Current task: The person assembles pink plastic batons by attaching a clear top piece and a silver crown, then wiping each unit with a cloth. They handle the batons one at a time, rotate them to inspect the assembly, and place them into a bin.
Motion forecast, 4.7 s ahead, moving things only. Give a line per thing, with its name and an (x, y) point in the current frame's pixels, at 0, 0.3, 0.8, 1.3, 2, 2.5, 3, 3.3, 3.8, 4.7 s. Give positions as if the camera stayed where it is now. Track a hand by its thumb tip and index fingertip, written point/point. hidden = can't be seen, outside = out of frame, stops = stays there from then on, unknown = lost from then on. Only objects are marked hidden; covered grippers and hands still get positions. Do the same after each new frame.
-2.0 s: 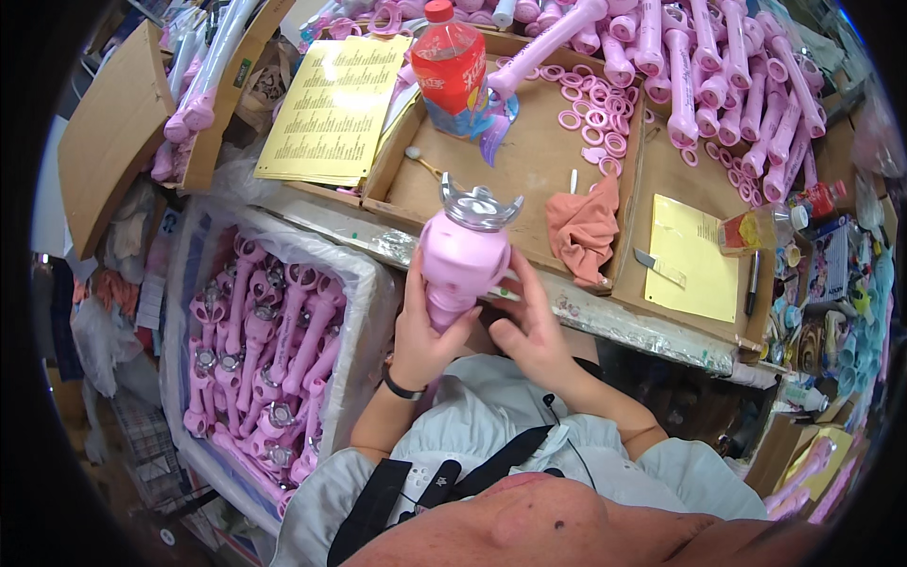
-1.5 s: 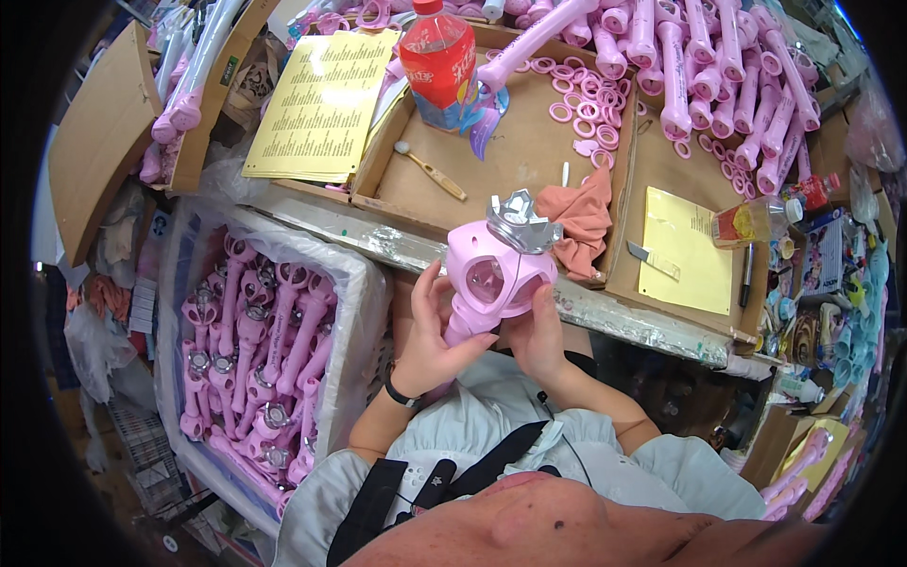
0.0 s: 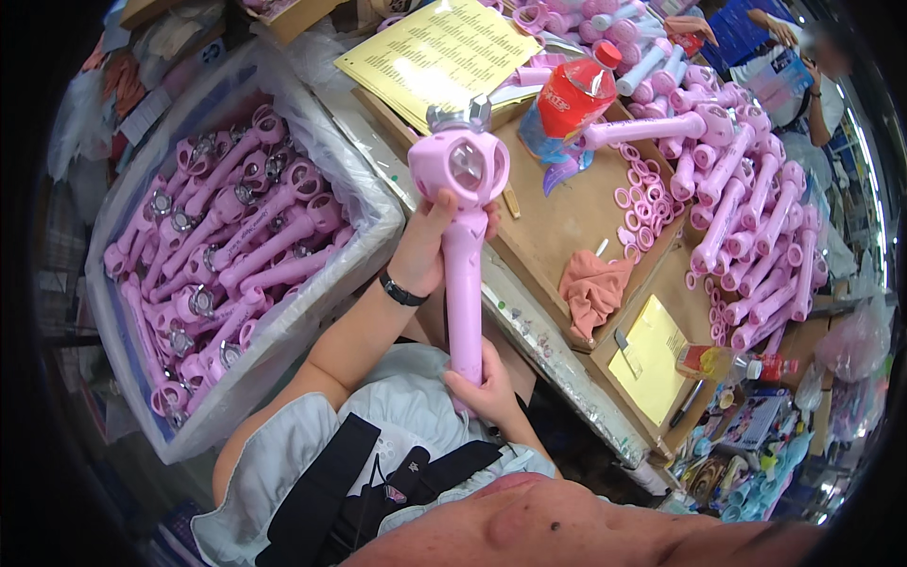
pink baton with silver crown: (463, 248) (454, 232) (440, 227) (431, 230) (440, 241) (489, 247) stops
clear bottle of yellow liquid with white cap: (716, 364) (716, 364) (716, 364) (716, 364) (716, 364) (716, 364) (717, 359) (694, 312) stops
left hand: (427, 187)/(487, 189) (387, 160)/(461, 159) (365, 152)/(435, 146) (362, 155)/(430, 148) (405, 184)/(439, 173) (506, 224)/(508, 203) (506, 229)/(508, 202) (503, 233)/(505, 202) stops
right hand: (447, 380)/(461, 339) (463, 381)/(469, 335) (469, 377)/(506, 334) (515, 363)/(458, 347) (534, 357)/(479, 341) (673, 347)/(679, 342) (706, 345)/(730, 354) (678, 309)/(710, 305) (661, 349)/(677, 329) (667, 347)/(679, 333)

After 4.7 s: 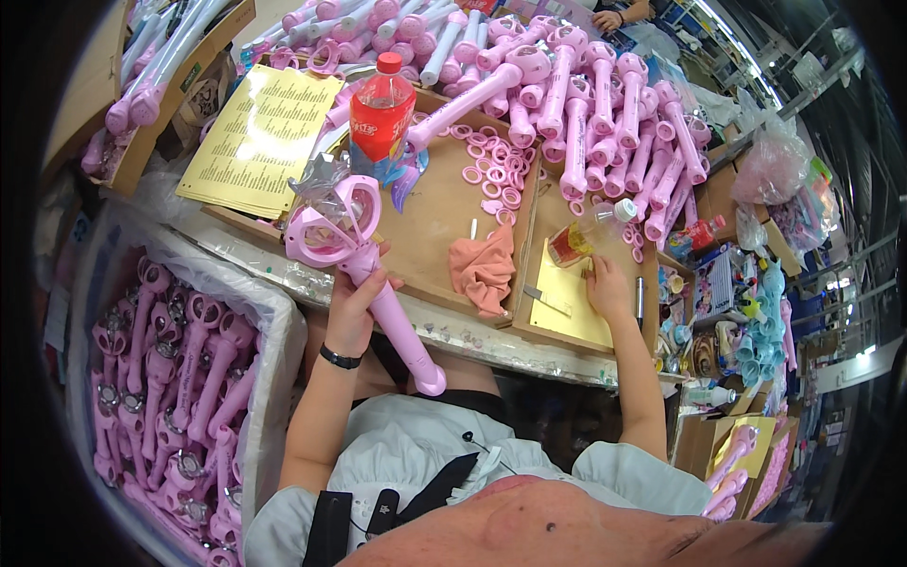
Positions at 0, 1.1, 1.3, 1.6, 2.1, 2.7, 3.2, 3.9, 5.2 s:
pink baton with silver crown: (373, 283) (365, 297) (334, 341) (338, 328) (367, 332) (377, 335) (376, 333) (376, 335) (336, 331)
small clear label with black text: hidden (639, 257) (650, 254) (659, 274) (462, 312) (454, 324) (453, 322) (448, 318) (421, 334)
left hand: (378, 270)/(368, 241) (354, 292)/(353, 260) (291, 363)/(298, 286) (310, 370)/(293, 291) (354, 363)/(320, 311) (354, 364)/(328, 310) (352, 363)/(325, 307) (362, 369)/(324, 313) (318, 349)/(292, 283)
right hand: (591, 275)/(595, 256) (649, 259)/(636, 259) (649, 258)/(654, 258) (661, 287)/(667, 285) (484, 327)/(492, 320) (476, 340)/(489, 333) (475, 336)/(488, 328) (464, 335)/(479, 326) (452, 341)/(456, 325)

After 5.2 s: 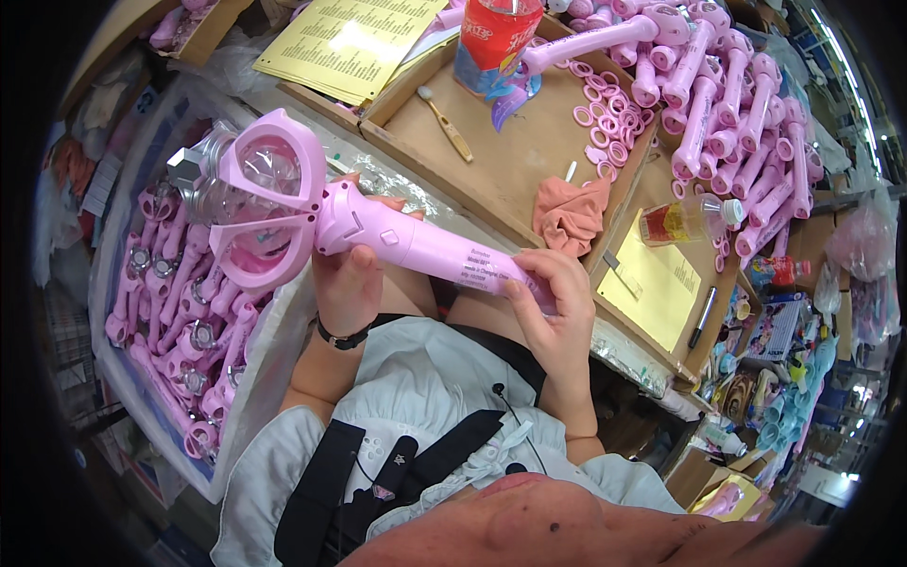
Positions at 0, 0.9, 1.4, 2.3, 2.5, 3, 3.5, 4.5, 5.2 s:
pink baton with silver crown: (390, 237) (392, 241) (386, 234) (457, 167) (472, 173) (471, 164) (555, 161) (718, 38) (708, 30)
small clear label with black text: (483, 266) (484, 259) (475, 248) (468, 248) (476, 252) (476, 239) hidden hidden hidden
left hand: (361, 252)/(355, 173) (361, 262)/(349, 187) (343, 258)/(343, 183) (402, 166)/(474, 150) (415, 167)/(530, 178) (488, 227)/(489, 191) (525, 219)/(524, 168) (508, 186)/(500, 185) (518, 186)/(508, 181)
right hand: (514, 284)/(525, 269) (567, 264)/(577, 249) (535, 265)/(566, 237) (441, 320)/(456, 281) (443, 326)/(454, 290) (453, 305)/(479, 265) (506, 300)/(527, 267) (705, 54)/(717, 64) (539, 338)/(537, 337)

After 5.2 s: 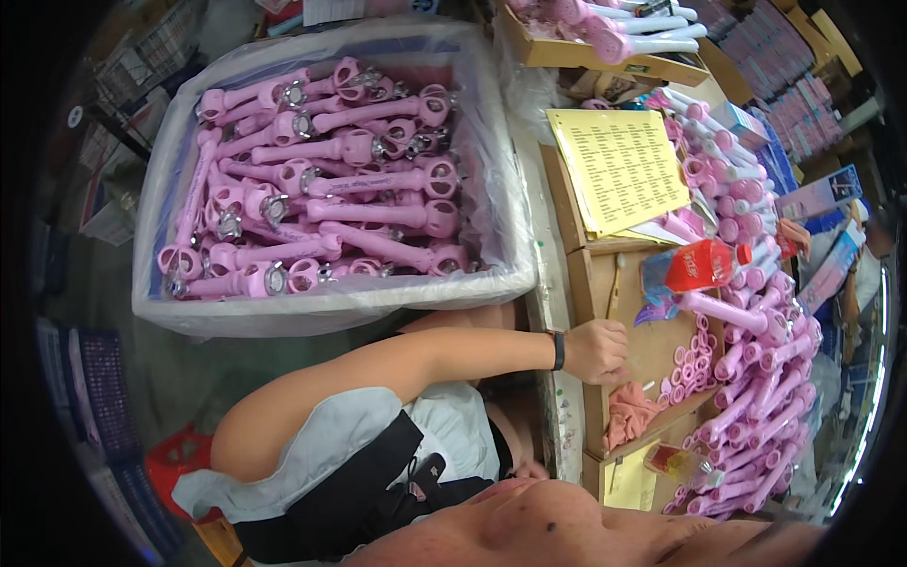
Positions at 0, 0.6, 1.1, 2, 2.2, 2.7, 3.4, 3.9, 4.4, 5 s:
pink baton with silver crown: (190, 210) (190, 210) (190, 210) (192, 167) (185, 171) (506, 260) (600, 390) (622, 404) (625, 421) (585, 323)
salmon-orange cloth: (629, 414) (629, 414) (629, 414) (629, 414) (629, 414) (656, 438) (594, 356) (561, 408) (627, 400) (514, 409)
left hand: (620, 370)/(616, 362) (572, 379)/(573, 375) (247, 168)/(241, 162) (191, 160)/(194, 163) (179, 159)/(185, 156) (424, 326)/(453, 241) (534, 416)/(573, 365) (497, 457)/(514, 447) (508, 403)/(523, 398) (523, 333)/(562, 320)
right hand: (520, 468)/(520, 466) (515, 450)/(508, 453) (515, 445)/(507, 453) (511, 471)/(510, 477) (590, 456)/(591, 456) (682, 448)/(688, 446) (617, 370)/(624, 356) (591, 393)/(586, 383) (657, 416)/(656, 386) (496, 409)/(520, 393)

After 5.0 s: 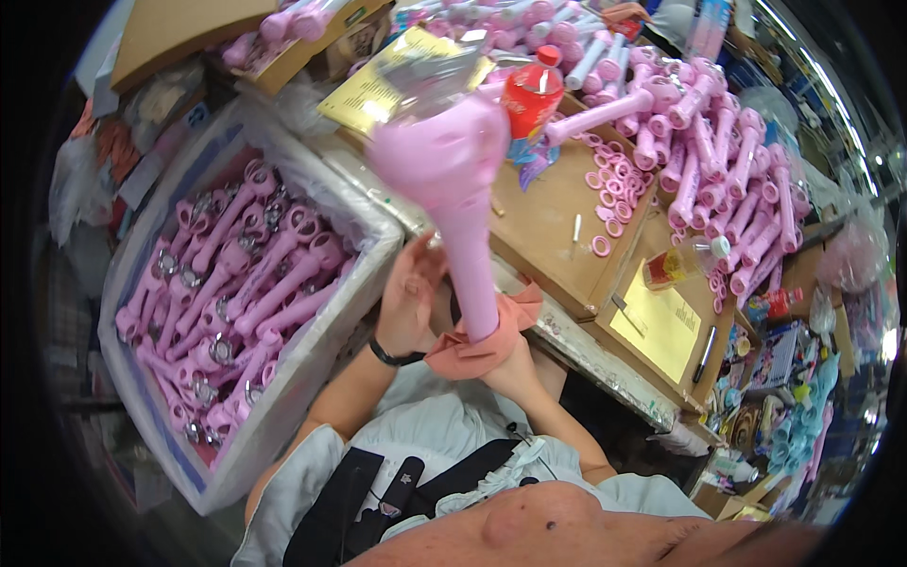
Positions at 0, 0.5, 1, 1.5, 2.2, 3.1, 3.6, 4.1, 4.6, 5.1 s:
pink baton with silver crown: (462, 227) (440, 313) (393, 284) (384, 273) (339, 322) (487, 328) (486, 313) (490, 304) (490, 300) (512, 309)
salmon-orange cloth: (482, 340) (497, 319) (551, 328) (552, 340) (472, 380) (545, 313) (557, 281) (541, 285) (535, 278) (590, 286)
left hand: (395, 278)/(437, 242) (470, 320)/(457, 274) (321, 297)/(345, 229) (297, 282)/(346, 219) (313, 298)/(314, 292) (501, 311)/(506, 301) (499, 330)/(494, 293) (505, 328)/(491, 281) (500, 323)/(487, 274) (518, 330)/(505, 282)
right hand: (458, 352)/(468, 324) (457, 344)/(470, 317) (557, 307)/(546, 299) (506, 328)/(498, 317) (456, 364)/(443, 392) (515, 300)/(544, 281) (513, 297)/(535, 259) (513, 290)/(534, 260) (502, 293)/(540, 255) (589, 256)/(575, 242)

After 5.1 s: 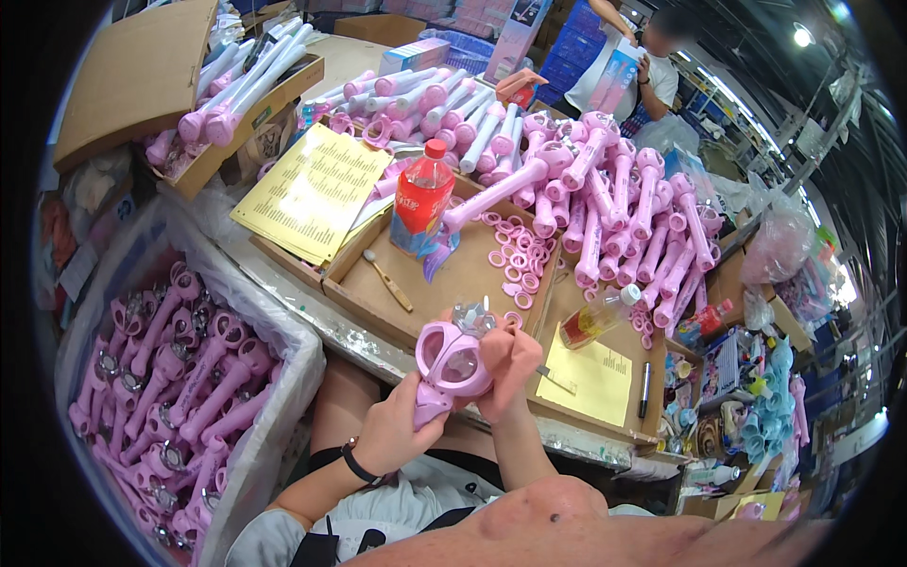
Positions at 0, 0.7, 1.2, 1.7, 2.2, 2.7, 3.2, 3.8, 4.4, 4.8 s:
pink baton with silver crown: (432, 400) (430, 411) (418, 400) (403, 396) (412, 418) (407, 418) (412, 417) (412, 434) (407, 438) (407, 418)
salmon-orange cloth: (507, 361) (509, 379) (481, 364) (450, 390) (506, 378) (494, 397) (500, 387) (509, 406) (510, 407) (494, 393)
left hand: (444, 417)/(422, 375) (445, 415)/(450, 392) (445, 416)/(402, 345) (408, 388)/(393, 336) (385, 394)/(439, 401) (383, 384)/(433, 385) (424, 425)/(418, 384) (424, 460)/(420, 401) (408, 460)/(422, 412) (418, 421)/(400, 371)
right hand: (498, 337)/(482, 326) (478, 353)/(464, 349) (476, 347)/(475, 324) (399, 407)/(399, 389) (494, 355)/(440, 328) (480, 376)/(474, 333) (460, 377)/(465, 334) (458, 398)/(466, 357) (484, 396)/(480, 366) (468, 375)/(455, 358)

